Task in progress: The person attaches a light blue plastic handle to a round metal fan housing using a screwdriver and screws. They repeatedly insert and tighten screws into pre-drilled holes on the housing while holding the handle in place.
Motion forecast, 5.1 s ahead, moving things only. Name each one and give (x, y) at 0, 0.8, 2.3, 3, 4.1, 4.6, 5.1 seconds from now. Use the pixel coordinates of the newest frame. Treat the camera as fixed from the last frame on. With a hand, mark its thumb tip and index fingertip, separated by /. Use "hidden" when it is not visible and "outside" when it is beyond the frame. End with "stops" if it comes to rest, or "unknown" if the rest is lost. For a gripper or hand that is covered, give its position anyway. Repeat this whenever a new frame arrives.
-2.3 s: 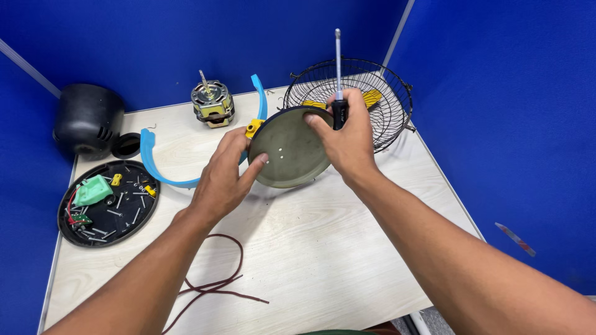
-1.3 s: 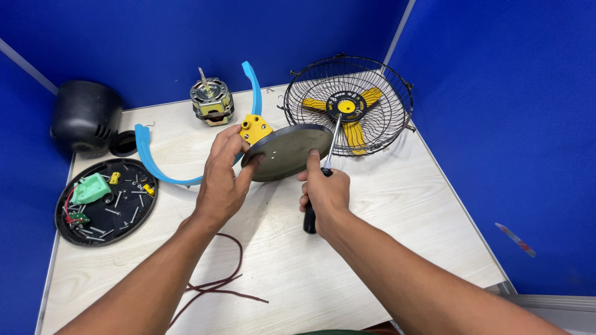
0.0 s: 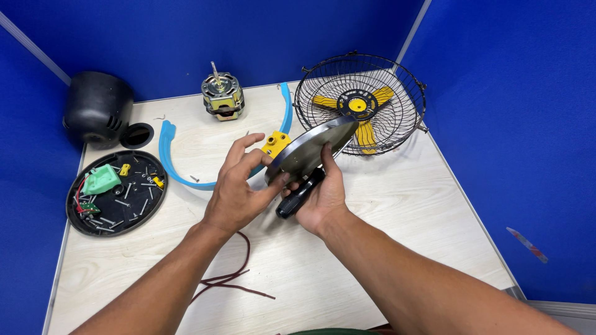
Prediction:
round grey-green metal plate: (311, 149) (307, 137) (318, 131) (321, 127) (312, 114) (304, 113) (296, 117)
light blue curved handle with yellow bracket: (247, 173) (245, 168) (243, 150) (247, 152) (250, 157) (248, 157) (233, 149)
black-handled screwdriver: (316, 176) (309, 173) (316, 168) (315, 163) (315, 158) (316, 156) (329, 167)
left hand: (287, 181)/(271, 168) (276, 162)/(267, 157) (252, 147)/(265, 119) (259, 151)/(271, 122) (280, 152)/(259, 111) (279, 149)/(258, 117) (266, 137)/(245, 102)
right hand: (330, 142)/(299, 157) (282, 156)/(281, 159) (294, 152)/(292, 157) (295, 145)/(291, 150) (286, 142)/(283, 144) (286, 138)/(289, 144) (316, 175)/(325, 166)

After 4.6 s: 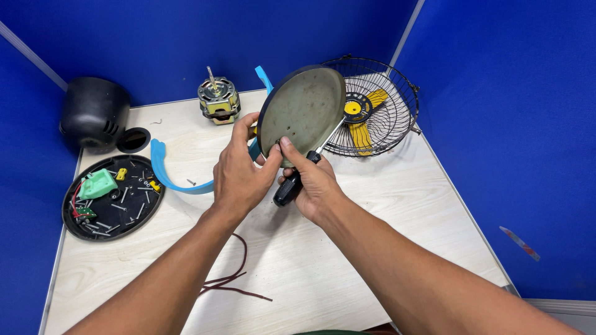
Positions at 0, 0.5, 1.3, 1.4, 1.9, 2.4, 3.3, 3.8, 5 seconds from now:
round grey-green metal plate: (302, 114) (294, 119) (290, 116) (290, 116) (289, 115) (288, 120) (287, 121) (281, 123) (273, 133)
light blue curved handle with yellow bracket: (247, 158) (232, 150) (227, 145) (227, 146) (227, 145) (228, 145) (226, 146) stops
black-handled screwdriver: (314, 157) (327, 167) (290, 179) (291, 178) (290, 178) (289, 178) (284, 168) (292, 159) (285, 162)
left hand: (277, 150)/(256, 119) (265, 139)/(244, 104) (258, 134)/(239, 100) (259, 134)/(239, 99) (258, 131)/(239, 98) (257, 130)/(238, 97) (255, 129)/(234, 95) (255, 124)/(234, 93) (254, 123)/(233, 92)
right hand: (284, 140)/(287, 146) (315, 175)/(324, 167) (287, 192)/(293, 175) (288, 190)/(293, 175) (287, 191)/(292, 175) (285, 189)/(291, 172) (279, 174)/(276, 177) (291, 171)/(299, 161) (279, 173)/(288, 184)

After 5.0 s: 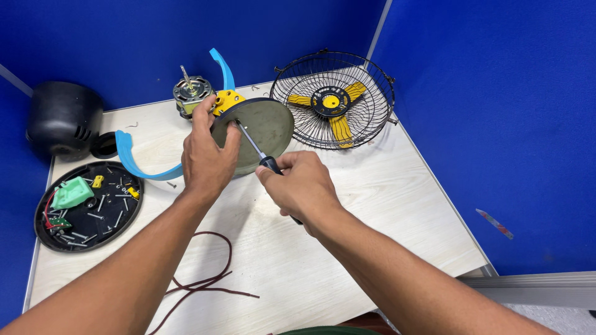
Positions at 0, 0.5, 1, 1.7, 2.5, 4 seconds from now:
right hand: (261, 174)/(271, 184) (266, 161)/(266, 185) (270, 152)/(259, 188) (255, 167)/(264, 182) (253, 150)/(263, 174) (261, 148)/(247, 180)

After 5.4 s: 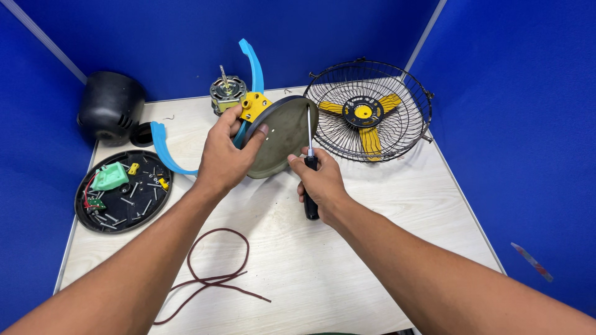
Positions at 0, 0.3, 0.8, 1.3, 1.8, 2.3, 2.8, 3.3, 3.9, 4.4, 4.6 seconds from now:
round grey-green metal plate: (280, 136) (283, 132) (286, 144) (295, 154) (296, 157) (293, 164) (296, 164) (296, 174) (282, 182) (300, 197) (303, 196)
light blue curved handle with yellow bracket: (235, 143) (233, 144) (208, 169) (212, 172) (213, 174) (215, 169) (215, 170) (216, 176) (209, 175) (219, 158) (221, 150)
black-handled screwdriver: (310, 160) (313, 152) (309, 153) (288, 155) (282, 159) (282, 162) (272, 154) (278, 163) (286, 158) (305, 143) (308, 143)
left hand: (266, 129)/(254, 109) (265, 124)/(243, 102) (258, 155)/(244, 142) (260, 159)/(263, 151) (259, 178)/(261, 148) (252, 160)/(258, 143) (259, 157)/(265, 143) (261, 160)/(257, 154) (255, 153)/(249, 155) (255, 152)/(259, 116) (264, 148)/(254, 102)
right hand: (288, 157)/(300, 152) (293, 147)/(300, 133) (296, 154)/(304, 135) (271, 166)/(276, 161) (269, 168)/(274, 167) (272, 165)/(280, 161) (271, 160)/(275, 156) (272, 168)/(279, 167) (283, 168)/(293, 177) (295, 143)/(303, 148) (299, 143)/(308, 149)

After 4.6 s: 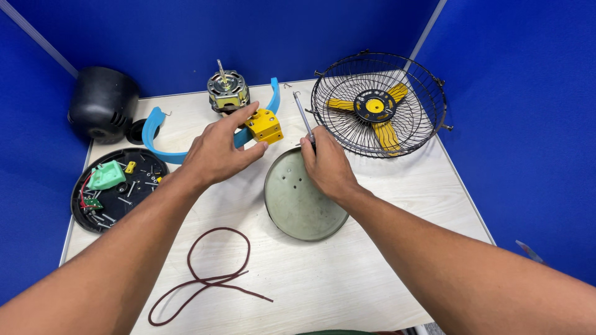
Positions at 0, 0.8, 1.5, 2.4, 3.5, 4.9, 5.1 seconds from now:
round grey-green metal plate: (306, 193) (323, 174) (312, 171) (306, 174) (299, 161) (294, 148) (294, 148)
light blue curved handle with yellow bracket: (223, 147) (214, 127) (197, 123) (201, 108) (223, 75) (214, 78) (211, 79)
black-handled screwdriver: (311, 139) (357, 115) (343, 112) (337, 117) (335, 92) (321, 68) (321, 68)
left hand: (267, 145)/(256, 98) (256, 145)/(258, 120) (225, 124)/(197, 96) (248, 109)/(233, 111) (268, 117)/(274, 107) (283, 144)/(268, 112) (284, 143)/(264, 110)
right hand: (302, 139)/(312, 145) (346, 115)/(353, 121) (333, 111)/(339, 116) (327, 116)/(333, 120) (326, 87)/(332, 97) (307, 67)/(317, 74) (309, 70)/(317, 78)

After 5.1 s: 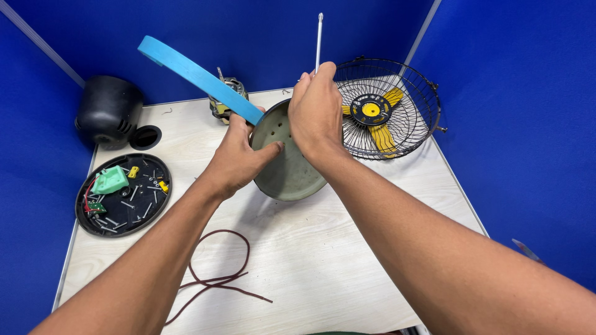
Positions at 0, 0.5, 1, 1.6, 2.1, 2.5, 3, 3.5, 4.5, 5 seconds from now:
round grey-green metal plate: (292, 151) (289, 147) (280, 136) (271, 129) (268, 126) (271, 126) (273, 127) (274, 124) (273, 119) (289, 130)
light blue curved handle with yellow bracket: (210, 85) (203, 87) (192, 93) (185, 101) (183, 105) (183, 107) (183, 109) (182, 111) (179, 109) (184, 113)
black-handled screwdriver: (317, 73) (307, 80) (304, 76) (295, 110) (283, 112) (282, 114) (276, 119) (270, 117) (287, 113) (201, 130)
small silver screw: hidden (288, 78) (279, 68) (271, 114) (260, 118) (259, 123) (256, 128) (260, 122) (270, 109) hidden
left hand: (281, 145)/(262, 114) (275, 141)/(255, 113) (266, 134)/(247, 111) (256, 129)/(240, 112) (248, 126)/(235, 115) (252, 125)/(238, 115) (252, 124)/(238, 116) (249, 120)/(236, 110) (248, 113)/(236, 108) (266, 132)/(264, 120)
right hand: (304, 75)/(313, 82) (294, 73)/(301, 79) (283, 70)/(289, 78) (276, 112)/(283, 115) (264, 116)/(272, 118) (264, 120)/(274, 122) (259, 127)/(271, 128) (255, 123)/(268, 124) (275, 114)/(282, 111) (213, 148)/(213, 145)

